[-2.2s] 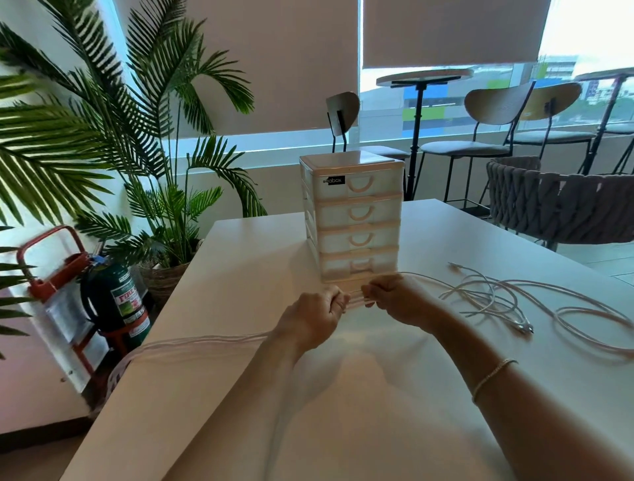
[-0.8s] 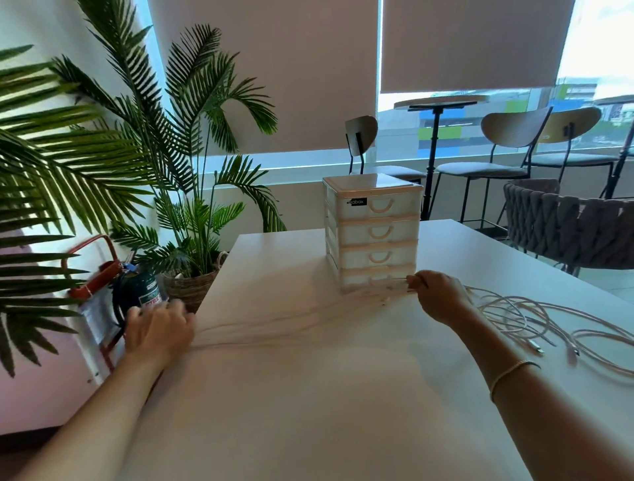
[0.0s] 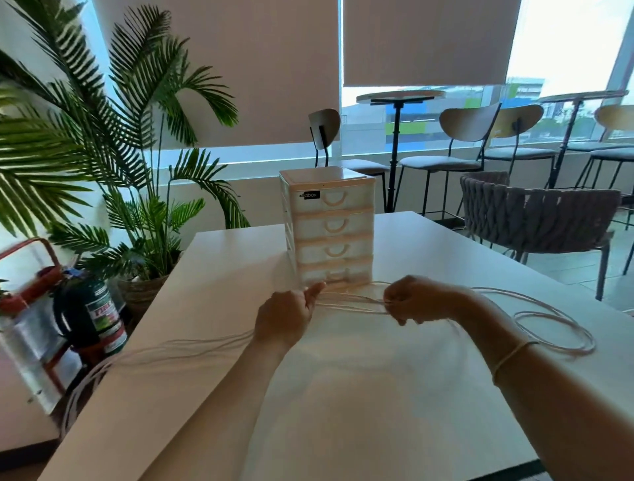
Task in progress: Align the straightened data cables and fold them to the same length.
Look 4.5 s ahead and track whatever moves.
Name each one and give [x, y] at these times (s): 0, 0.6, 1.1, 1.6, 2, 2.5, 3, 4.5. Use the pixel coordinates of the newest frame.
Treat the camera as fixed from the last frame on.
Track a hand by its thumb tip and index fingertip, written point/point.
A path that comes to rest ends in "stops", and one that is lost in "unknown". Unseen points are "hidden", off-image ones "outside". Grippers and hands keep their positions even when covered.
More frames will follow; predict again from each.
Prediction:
bunch of white data cables: [352, 303] [338, 292] [330, 293] [314, 292] [326, 296] [328, 303] [340, 308] [339, 296]
left hand: [318, 281]/[305, 289] [304, 276]/[296, 285] [288, 272]/[284, 286] [302, 270]/[297, 281] [317, 277]/[310, 290] [303, 301]/[301, 321] [335, 289]/[327, 309] [309, 274]/[304, 287]
right hand: [392, 306]/[397, 317] [444, 284]/[433, 280] [442, 262]/[434, 249] [324, 287]/[323, 309] [337, 290]/[340, 308] [348, 283]/[343, 297] [352, 302]/[356, 315] [433, 224]/[442, 237]

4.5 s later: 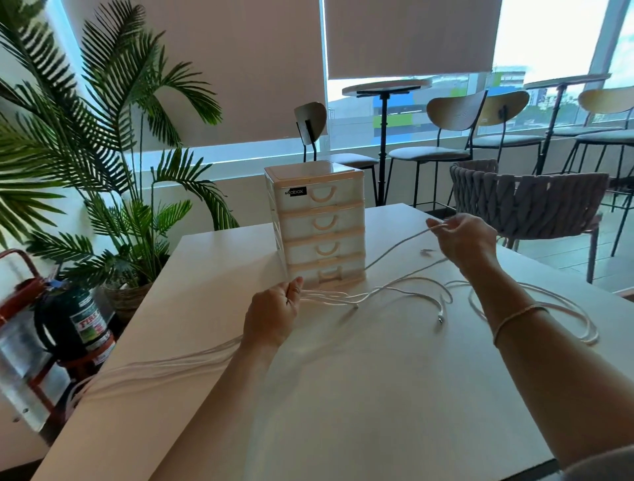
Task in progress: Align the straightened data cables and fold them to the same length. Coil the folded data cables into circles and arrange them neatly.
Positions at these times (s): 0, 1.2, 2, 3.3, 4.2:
bunch of white data cables: [332, 297] [320, 288] [331, 285] [264, 160] outside
left hand: [299, 275]/[294, 288] [309, 268]/[306, 271] [281, 301]/[271, 314] [256, 132]/[251, 168] [216, 188]/[234, 191]
right hand: [426, 216]/[436, 229] [329, 266]/[325, 276] [365, 241]/[376, 260] [253, 120]/[272, 179] outside

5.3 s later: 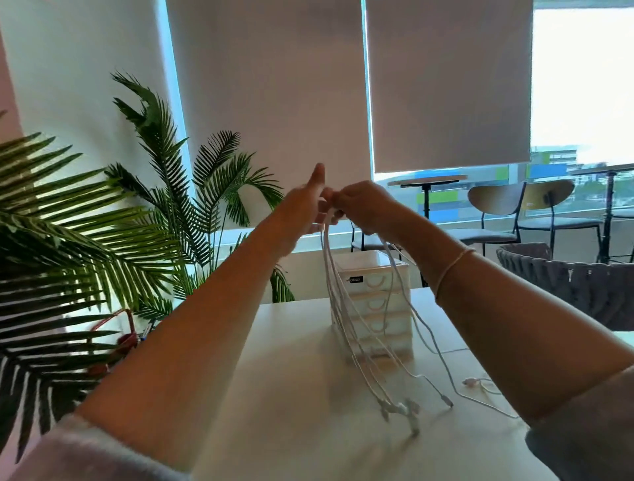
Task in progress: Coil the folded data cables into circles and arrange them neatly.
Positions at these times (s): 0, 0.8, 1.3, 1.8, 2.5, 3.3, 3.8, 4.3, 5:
bunch of white data cables: [330, 216] [362, 199] [381, 160] [396, 174] [322, 170] [308, 222] [308, 203] [323, 210] [319, 213]
left hand: [320, 166]/[343, 203] [348, 191]/[349, 232] [333, 246]/[335, 268] [247, 321]/[242, 345] [324, 133]/[327, 179] [269, 162]/[268, 177] [300, 162]/[300, 182] [318, 167]/[317, 190] [287, 159]/[288, 177]
right hand: [324, 191]/[332, 218] [374, 187]/[375, 205] [396, 143]/[386, 158] [425, 158]/[417, 167] [327, 164]/[324, 177] [446, 325]/[440, 331] [372, 239]/[367, 238] [338, 243]/[340, 246] [455, 348]/[454, 357]

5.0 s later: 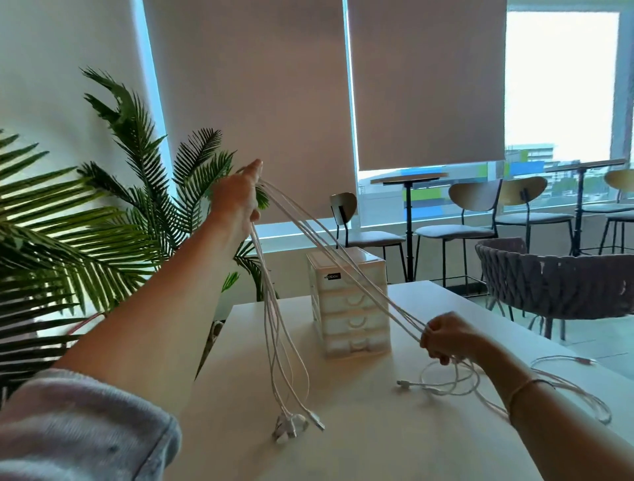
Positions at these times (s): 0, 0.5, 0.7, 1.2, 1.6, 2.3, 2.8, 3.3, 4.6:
bunch of white data cables: [292, 211] [284, 208] [280, 211] [252, 206] [237, 196] [263, 203] [262, 209] [312, 225] [258, 225]
left hand: [258, 158]/[261, 176] [227, 154]/[234, 172] [208, 156]/[216, 179] [227, 157]/[237, 185] [197, 150]/[207, 179] [224, 157]/[242, 179] [231, 172]/[244, 189] [298, 183]/[302, 204] [224, 181]/[238, 203]
right hand: [427, 341]/[424, 349] [473, 349]/[477, 346] [501, 344]/[515, 345] [422, 322]/[413, 321] [445, 313]/[462, 343] [398, 377]/[420, 380] [396, 358]/[400, 367] [314, 196]/[315, 202] [488, 268]/[499, 267]

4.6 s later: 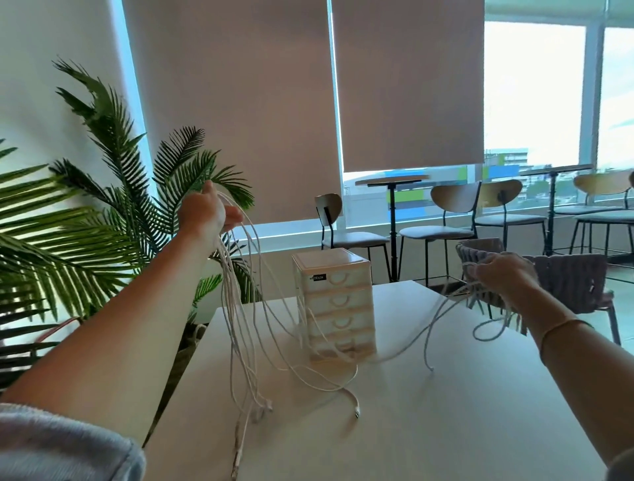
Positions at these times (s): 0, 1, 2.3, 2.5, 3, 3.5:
bunch of white data cables: [243, 226] [297, 226] [267, 221] [262, 224] [267, 229] [257, 230]
left hand: [206, 181]/[222, 203] [286, 180]/[286, 207] [236, 171]/[238, 199] [222, 172]/[225, 197] [232, 175]/[233, 202] [215, 176]/[214, 199]
right hand: [469, 267]/[479, 266] [395, 288]/[403, 288] [507, 362]/[489, 355] [499, 377]/[491, 363] [472, 337]/[466, 328] [498, 344]/[488, 336]

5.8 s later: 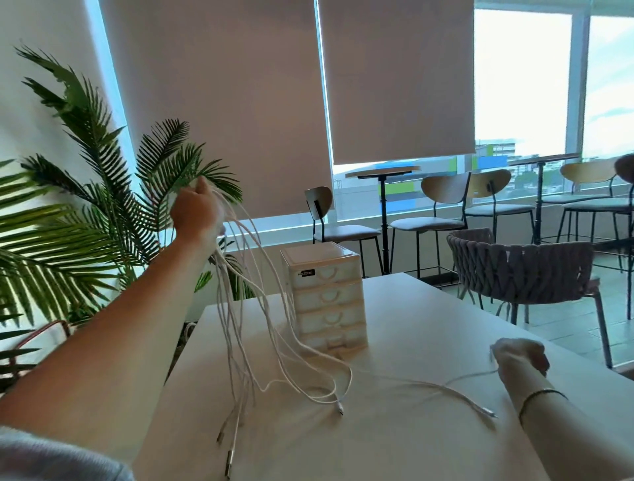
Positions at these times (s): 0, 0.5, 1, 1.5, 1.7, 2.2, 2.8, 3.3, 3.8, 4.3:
bunch of white data cables: [242, 224] [293, 204] [279, 237] [264, 248] [293, 247] [315, 265] [370, 279] [391, 304] [374, 357] [380, 355]
left hand: [198, 172]/[208, 197] [284, 183]/[279, 207] [219, 199]/[216, 224] [233, 207]/[240, 228] [280, 220]/[274, 238] [305, 264]/[300, 285] [249, 315]/[243, 328] [259, 323]/[255, 342] [285, 355]/[290, 364] [285, 388]/[300, 382]
right hand: [515, 348]/[534, 360] [281, 226]/[303, 193] [387, 288]/[391, 290] [461, 376]/[476, 338] [345, 274]/[350, 251] [315, 233]/[333, 256] [409, 245]/[415, 258] [429, 276]/[445, 279] [282, 332]/[306, 359] [305, 322]/[321, 345]

